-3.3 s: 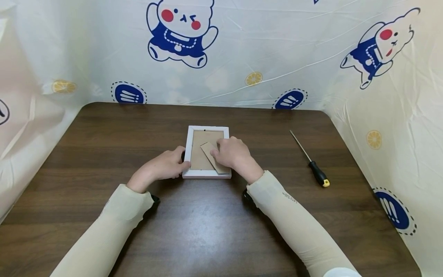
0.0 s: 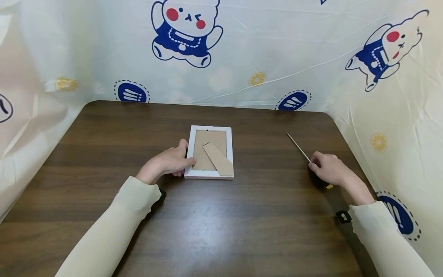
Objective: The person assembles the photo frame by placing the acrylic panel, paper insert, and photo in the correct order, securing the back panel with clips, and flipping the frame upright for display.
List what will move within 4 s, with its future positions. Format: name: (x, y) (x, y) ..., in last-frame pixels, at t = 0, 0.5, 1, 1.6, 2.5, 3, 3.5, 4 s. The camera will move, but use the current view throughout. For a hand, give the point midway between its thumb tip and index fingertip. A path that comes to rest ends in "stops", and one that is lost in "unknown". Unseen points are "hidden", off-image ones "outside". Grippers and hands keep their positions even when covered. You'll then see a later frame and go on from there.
black and yellow screwdriver: (310, 162) (287, 145) (255, 138) (246, 126) (244, 122) (233, 123) (228, 133) (227, 141)
right hand: (304, 165) (280, 146) (248, 138) (239, 127) (238, 122) (228, 124) (224, 135) (224, 146)

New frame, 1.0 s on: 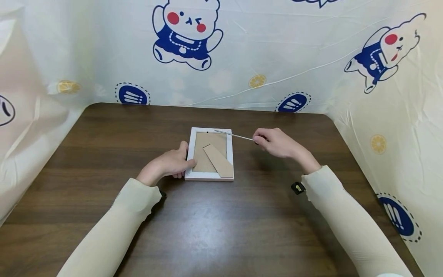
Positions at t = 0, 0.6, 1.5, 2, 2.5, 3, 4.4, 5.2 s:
black and yellow screwdriver: (255, 140) (246, 128) (245, 124) (233, 125) (229, 135) (227, 142) (218, 156) (219, 156)
right hand: (248, 140) (239, 128) (238, 124) (229, 125) (224, 137) (224, 148) (215, 162) (215, 164)

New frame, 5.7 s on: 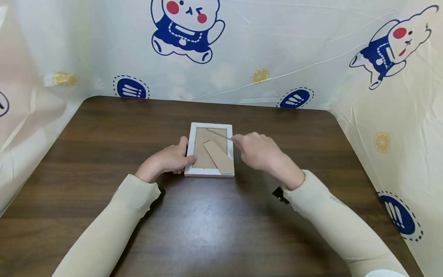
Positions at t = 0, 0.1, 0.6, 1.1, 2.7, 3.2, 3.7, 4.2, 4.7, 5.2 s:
black and yellow screwdriver: (234, 141) (239, 137) (227, 130) (210, 127) hidden hidden (195, 98) (203, 125) (207, 127) (212, 128)
right hand: (228, 143) (232, 137) (224, 130) (209, 120) unknown

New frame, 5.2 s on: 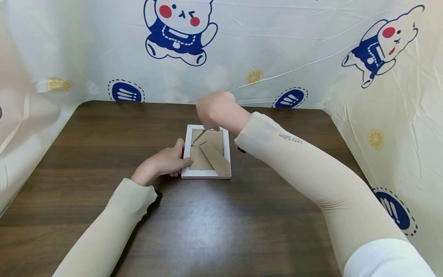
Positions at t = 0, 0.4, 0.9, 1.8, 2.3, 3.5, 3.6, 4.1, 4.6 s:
black and yellow screwdriver: (207, 129) (210, 129) (215, 131) (224, 136) (226, 139) (232, 147) (232, 145) (232, 143) (228, 135)
right hand: (208, 127) (211, 130) (216, 132) (220, 139) (222, 142) (224, 152) (224, 151) (225, 150) (224, 140)

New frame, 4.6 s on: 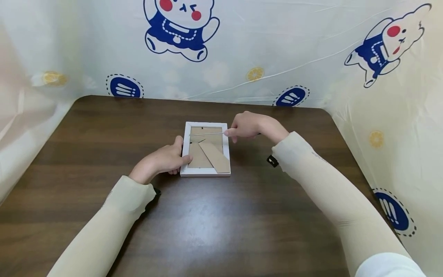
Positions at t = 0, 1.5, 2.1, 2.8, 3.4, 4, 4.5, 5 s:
black and yellow screwdriver: (228, 133) (234, 150) (226, 153) (225, 152) (214, 153) (214, 145) (211, 153) (213, 145)
white photo frame with cardboard back: (206, 148) (206, 148) (206, 148) (201, 147) (206, 134) (193, 150) (206, 134) (205, 150)
right hand: (224, 138) (235, 147) (235, 144) (221, 159) (210, 165) (209, 147) (204, 165) (211, 136)

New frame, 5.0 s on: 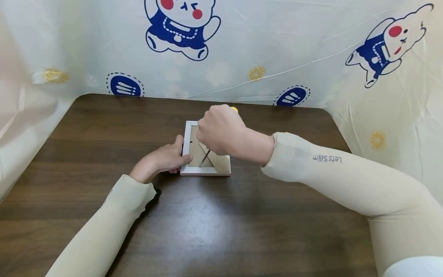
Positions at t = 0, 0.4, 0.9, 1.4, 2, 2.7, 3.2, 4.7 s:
black and yellow screwdriver: (213, 144) (211, 139) (212, 134) (210, 131) (210, 131) (210, 135) (213, 139) (231, 132)
right hand: (211, 135) (206, 135) (205, 130) (202, 128) (207, 131) (205, 130) (207, 134) (227, 128)

